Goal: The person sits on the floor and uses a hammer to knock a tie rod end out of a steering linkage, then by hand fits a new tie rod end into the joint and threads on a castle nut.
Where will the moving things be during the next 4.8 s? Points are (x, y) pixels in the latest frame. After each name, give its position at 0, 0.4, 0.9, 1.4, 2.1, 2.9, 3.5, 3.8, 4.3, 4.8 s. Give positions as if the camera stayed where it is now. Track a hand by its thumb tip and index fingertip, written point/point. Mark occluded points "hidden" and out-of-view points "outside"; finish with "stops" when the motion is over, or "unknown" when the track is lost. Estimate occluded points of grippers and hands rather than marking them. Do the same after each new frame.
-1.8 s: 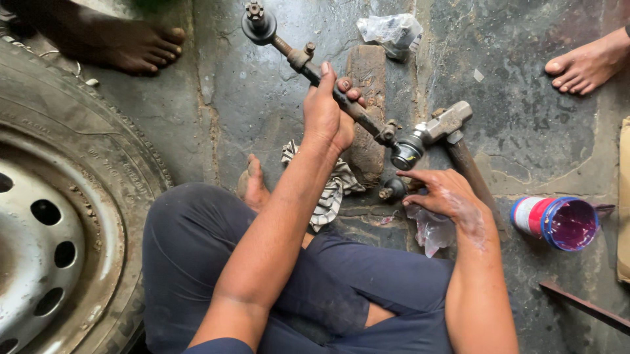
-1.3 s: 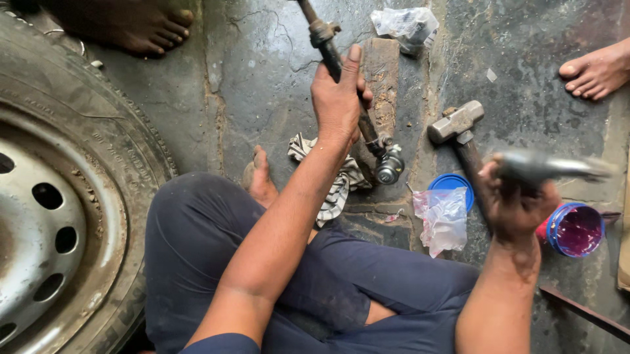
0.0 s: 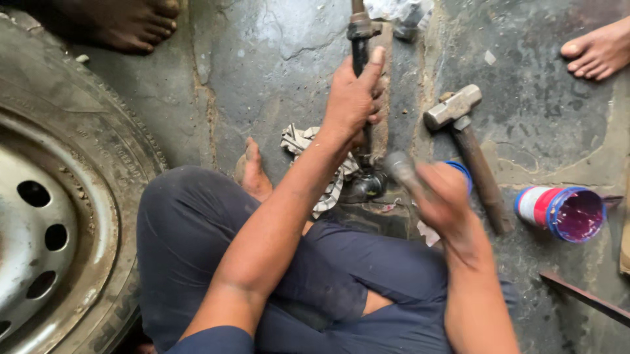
steering linkage rod with clamps: (362, 87) (364, 87) (355, 95) (351, 91) (350, 92) (355, 82) (339, 96) (332, 97) (351, 93) (361, 89)
old worn tie rod end: (402, 169) (396, 166) (461, 151) (447, 149) (421, 158) (368, 194) (365, 192) (365, 194) (372, 194) (413, 177)
new shiny tie rod end: (368, 184) (366, 184) (370, 206) (366, 207) (365, 205) (397, 188) (352, 204) (337, 207) (343, 204) (369, 195)
left hand: (378, 52)/(373, 69) (381, 51)/(373, 70) (349, 46)/(346, 85) (341, 39)/(348, 78) (335, 36)/(344, 74) (342, 30)/(354, 60) (325, 47)/(335, 90) (319, 50)/(331, 95) (350, 46)/(354, 92) (366, 41)/(374, 68)
right hand: (410, 180)/(418, 169) (408, 178)/(409, 167) (463, 160)/(457, 171) (448, 159)/(445, 164) (431, 168)/(432, 160) (384, 200)/(382, 187) (383, 202)/(386, 196) (393, 198)/(395, 193) (401, 198)/(405, 196) (413, 186)/(422, 180)

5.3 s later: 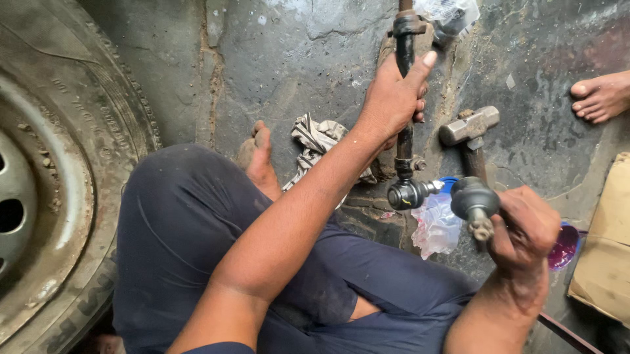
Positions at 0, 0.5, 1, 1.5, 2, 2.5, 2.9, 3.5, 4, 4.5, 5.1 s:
steering linkage rod with clamps: (405, 93) (421, 99) (413, 105) (412, 106) (416, 107) (420, 113) (418, 110) (409, 104) stops
old worn tie rod end: (474, 204) (515, 215) (568, 326) (425, 173) (451, 195) (459, 171) (443, 171) (548, 302) (484, 265) (417, 179) (454, 170)
new shiny tie rod end: (408, 194) (379, 192) (384, 200) (372, 201) (369, 201) (378, 223) (380, 227) (392, 205) (378, 202) (367, 196) (378, 217)
left hand: (432, 54)/(424, 69) (456, 72)/(434, 76) (459, 70)/(439, 80) (450, 77)/(437, 83) (456, 81)/(438, 89) (445, 66)/(436, 93) (437, 56)/(429, 86) (439, 60)/(427, 81) (438, 80)/(427, 86) (443, 79)/(429, 88) (435, 67)/(425, 89)
right hand: (495, 213)/(496, 200) (453, 192)/(455, 184) (464, 197)/(469, 204) (451, 196)/(457, 187) (442, 199)/(449, 190) (464, 186)/(472, 179) (449, 183)/(456, 175) (518, 244)/(519, 248) (433, 207)/(450, 200) (441, 201)/(447, 195) (458, 184)/(466, 176)

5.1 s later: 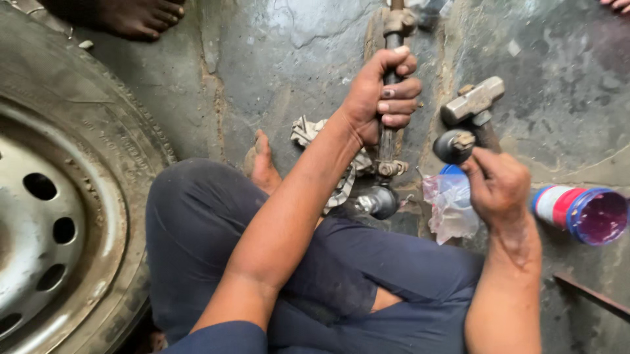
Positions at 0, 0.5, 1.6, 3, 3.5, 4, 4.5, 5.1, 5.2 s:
steering linkage rod with clamps: (390, 93) (390, 95) (394, 95) (386, 97) (398, 106) (386, 101) (379, 91) stops
old worn tie rod end: (455, 147) (444, 151) (546, 285) (418, 153) (413, 160) (409, 160) (410, 158) stops
new shiny tie rod end: (378, 202) (374, 207) (381, 194) (370, 207) (368, 205) (379, 217) (382, 208) (390, 207) (396, 204)
left hand: (407, 50)/(402, 72) (396, 44)/(388, 73) (418, 65)/(409, 75) (393, 42)/(386, 79) (409, 53)/(400, 92) (388, 44)/(383, 84) (372, 37)/(374, 72) stops
right hand: (461, 160)/(468, 151) (451, 164)/(457, 154) (435, 190)/(445, 177) (431, 163)/(435, 156) (424, 169)/(424, 156) stops

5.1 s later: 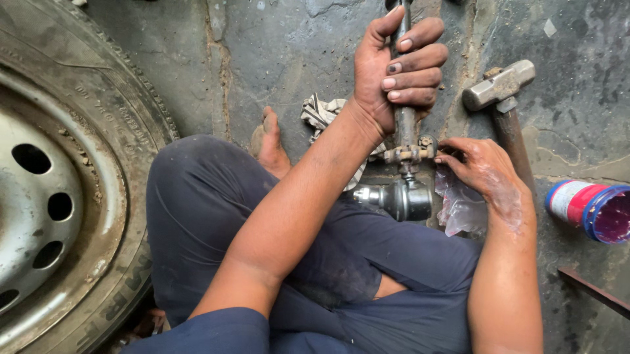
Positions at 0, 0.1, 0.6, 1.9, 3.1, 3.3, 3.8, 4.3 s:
steering linkage rod with clamps: (402, 71) (400, 68) (397, 60) (402, 68) (412, 78) (412, 76) (414, 82) (416, 82)
old worn tie rod end: (427, 146) (429, 147) hidden (477, 132) (458, 149) (541, 188) (565, 233) (589, 278)
new shiny tie rod end: (403, 200) (409, 197) (424, 187) (425, 190) (415, 185) (418, 187) (397, 186) (392, 185)
left hand: (399, 6)/(399, 47) (397, 4)/(397, 44) (390, 6)/(392, 39) (396, 10)/(395, 44) (442, 14)/(431, 44) (436, 13)/(431, 45) (451, 24)/(448, 53) (456, 22)/(448, 49)
right hand: (439, 158)/(441, 144) (438, 158)/(442, 144) (436, 158)/(444, 143) (472, 156)/(448, 158) (473, 165)/(484, 145) (521, 165)/(515, 154) (487, 177)/(491, 163) (451, 181)/(455, 172)

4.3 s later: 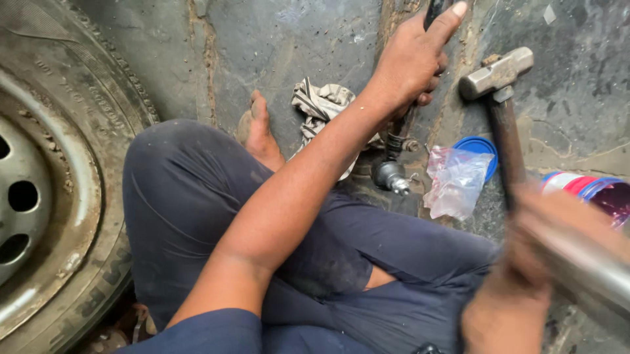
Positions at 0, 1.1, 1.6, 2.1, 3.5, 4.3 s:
steering linkage rod with clamps: (415, 69) (412, 62) (405, 59) (405, 61) (401, 61) (415, 49)
old worn tie rod end: (581, 265) (508, 99) (513, 148) (534, 145) (452, 157) (428, 129)
new shiny tie rod end: (389, 175) (395, 196) (400, 193) (404, 192) (391, 189) (409, 164)
left hand: (459, 5)/(449, 34) outside/(408, 41) outside/(402, 37) outside/(400, 37) outside/(395, 41) outside/(431, 14)
right hand: (448, 171)/(452, 162) (510, 117)/(484, 133) (504, 159)/(475, 164) (520, 168)/(483, 165) (441, 169)/(437, 164) (435, 142)/(441, 137)

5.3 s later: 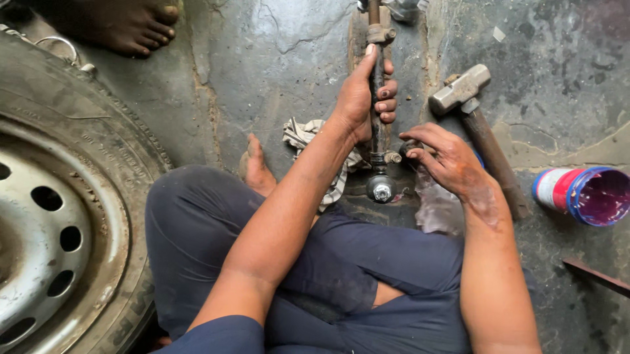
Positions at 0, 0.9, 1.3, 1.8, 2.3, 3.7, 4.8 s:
steering linkage rod with clamps: (377, 93) (376, 94) (361, 86) (353, 77) (350, 78) (334, 81) (340, 82)
new shiny tie rod end: (381, 188) (379, 188) (384, 177) (386, 167) (396, 168) (411, 158) (407, 158)
left hand: (371, 46)/(389, 71) (369, 44)/(386, 73) (343, 34)/(366, 60) (324, 23)/(354, 46) (314, 19)/(347, 46) (269, 41)/(325, 68) (317, 22)/(329, 65)
right hand: (409, 156)/(405, 138) (388, 175)/(390, 148) (402, 165)/(395, 151) (387, 180)/(384, 154) (410, 160)/(381, 161) (429, 161)/(412, 143) (384, 178)/(407, 142)

